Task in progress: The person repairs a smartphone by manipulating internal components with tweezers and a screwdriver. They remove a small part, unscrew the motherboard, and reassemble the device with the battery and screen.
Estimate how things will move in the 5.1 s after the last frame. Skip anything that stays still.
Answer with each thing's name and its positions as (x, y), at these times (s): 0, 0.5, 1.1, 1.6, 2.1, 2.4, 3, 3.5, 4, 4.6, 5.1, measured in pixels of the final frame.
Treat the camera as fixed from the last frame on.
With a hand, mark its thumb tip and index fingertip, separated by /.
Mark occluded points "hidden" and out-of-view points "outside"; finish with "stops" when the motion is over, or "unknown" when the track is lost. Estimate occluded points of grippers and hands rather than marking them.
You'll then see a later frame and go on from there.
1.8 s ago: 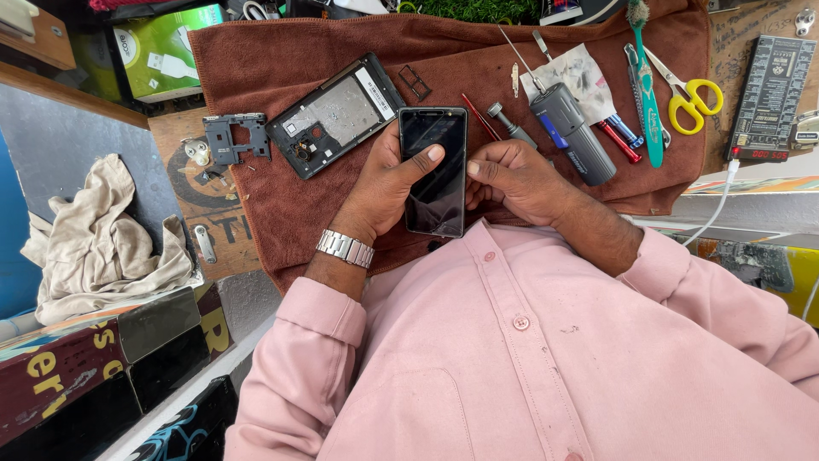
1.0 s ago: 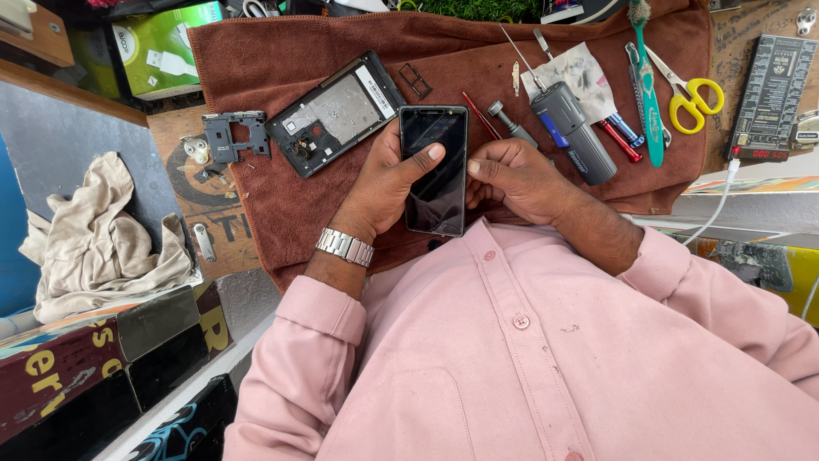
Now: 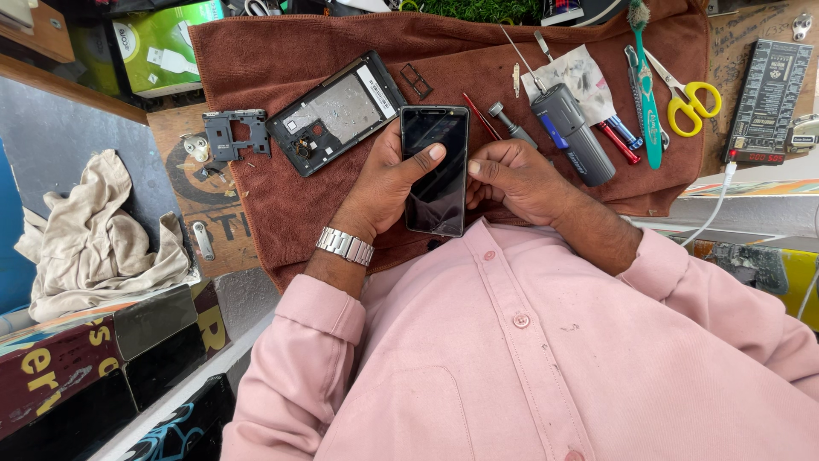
black smartphone with open back: (435, 170) (434, 171) (434, 172) (434, 171) (434, 172) (434, 172) (434, 171) (435, 173) (439, 173) (443, 188) (435, 184)
right hand: (474, 164)/(469, 180) (472, 164)/(466, 181) (473, 164)/(467, 181) (474, 163)/(466, 180) (474, 164)/(467, 180) (474, 164)/(467, 180) (474, 164)/(468, 180) (475, 166)/(468, 182) (592, 209)/(575, 212) (677, 329)/(671, 342) (660, 318)/(657, 322)

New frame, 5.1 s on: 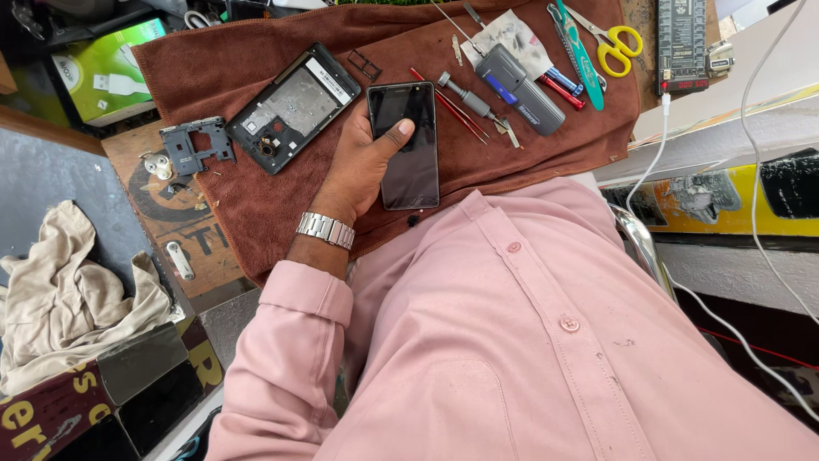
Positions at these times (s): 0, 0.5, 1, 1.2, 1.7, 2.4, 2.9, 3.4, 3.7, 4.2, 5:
black smartphone with open back: (406, 146) (409, 148) (412, 151) (414, 149) (412, 140) (396, 119) (431, 89) stops
white charging cable: (740, 339) (727, 356) (673, 265) (667, 253) (651, 221) (543, 115) (489, 126) (489, 131) (495, 129) (495, 129) (494, 143)
left hand: (413, 124)/(406, 104) (417, 126)/(409, 107) (418, 128)/(411, 107) (418, 127)/(413, 103) (417, 117)/(411, 98) (387, 97)/(376, 85) (393, 64)/(408, 60) (396, 67)/(406, 60) (393, 65)/(404, 61) (395, 66)/(407, 61) (411, 61)/(392, 52)
right hand: (637, 255)/(635, 260) (622, 256)/(621, 253) (603, 230)/(603, 216) (586, 201)/(578, 179) (626, 186)/(626, 203) (547, 125)/(531, 130) (498, 141)/(479, 133) (497, 145)/(489, 132) (495, 146)/(500, 126) (504, 137)/(491, 132) (495, 157)/(493, 150)

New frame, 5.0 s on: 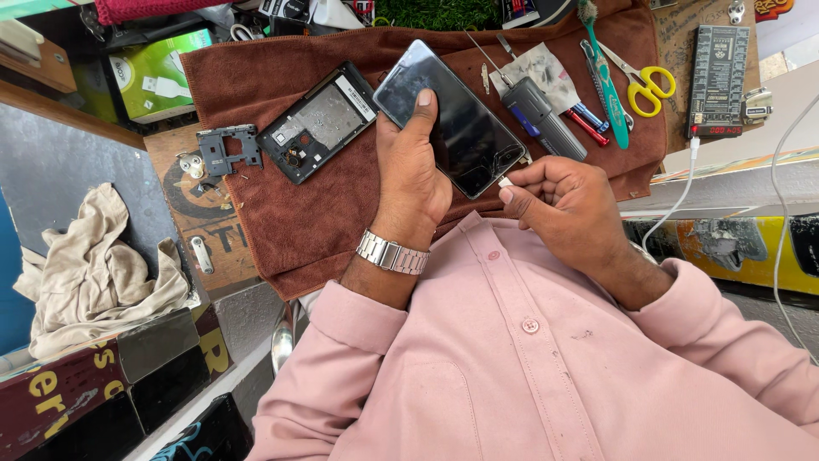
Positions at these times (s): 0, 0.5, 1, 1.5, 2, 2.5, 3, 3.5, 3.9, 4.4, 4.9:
black smartphone with open back: (450, 119) (454, 116) (455, 122) (457, 122) (457, 123) stops
white charging cable: (505, 183) (508, 182) (504, 182) (508, 191) (512, 199) (516, 207) stops
left hand: (429, 92)/(412, 79) (436, 93)/(417, 81) (438, 97)/(425, 85) (437, 100)/(428, 88) (438, 99)/(430, 89) (447, 101)/(439, 91) stops
right hand: (506, 193)/(505, 185) (509, 191)/(508, 183) (503, 185)/(495, 182) (503, 188)/(495, 187) (502, 187)/(498, 193) (505, 181)/(499, 187) (503, 184)/(495, 185) (504, 184)/(497, 170) (504, 185)/(496, 174) (507, 186)/(498, 177) (503, 186)/(493, 170)

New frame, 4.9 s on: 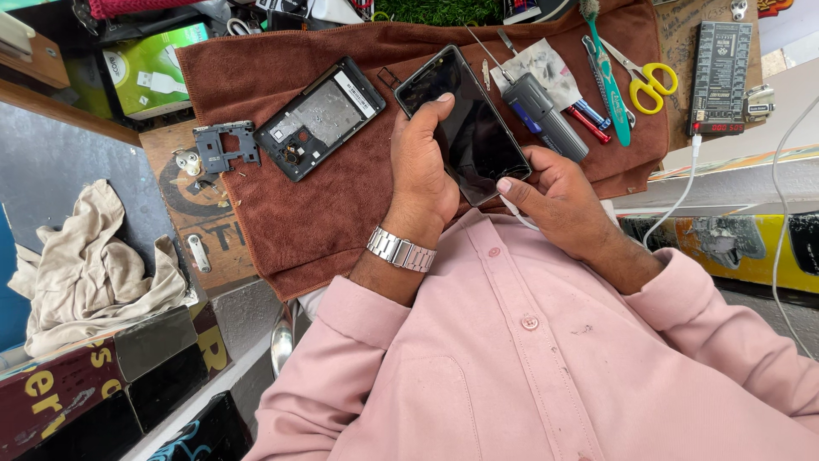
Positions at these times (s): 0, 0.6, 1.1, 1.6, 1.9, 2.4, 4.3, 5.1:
white charging cable: (513, 209) (515, 209) (502, 189) (501, 186) (500, 185) (502, 185) (507, 193) (504, 185)
left hand: (445, 101)/(443, 93) (442, 99)/(436, 86) (430, 96)/(428, 93) (381, 90)/(426, 79) (371, 88)/(417, 69) (370, 89)/(417, 66) (376, 87)/(419, 69) (376, 86)/(421, 69)
right hand: (504, 186)/(494, 170) (503, 188)/(494, 185) (499, 197)/(494, 196) stops

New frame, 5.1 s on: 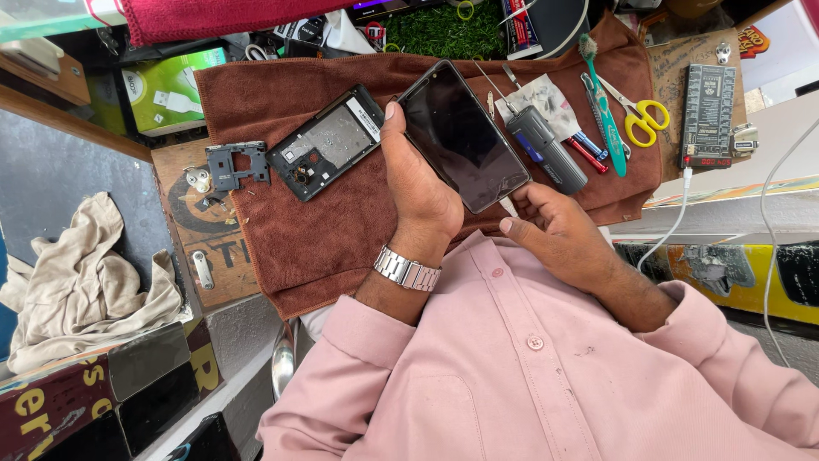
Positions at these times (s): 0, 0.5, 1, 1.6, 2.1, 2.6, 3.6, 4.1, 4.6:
black smartphone with open back: (462, 136) (461, 135) (472, 128) (470, 136) (468, 140) (388, 159) (401, 161) (414, 161) (411, 205)
white charging cable: (508, 206) (509, 206) (527, 190) (530, 193) (531, 196) (558, 229) hidden hidden hidden
left hand: (391, 109)/(433, 95) (385, 113)/(426, 94) (414, 115)/(446, 98) (451, 136)/(441, 111) (445, 138)/(433, 121) (345, 114)/(395, 99) (339, 117)/(441, 78) (371, 108)/(433, 113) (395, 145)/(432, 171)
right hand: (503, 225)/(495, 206) (505, 226)/(499, 210) (518, 197)/(521, 191) (520, 194)/(523, 194) (520, 196)/(522, 194) (476, 135)/(477, 95) (433, 77)/(425, 3) (440, 85)/(440, 42) (420, 41)/(424, 18)

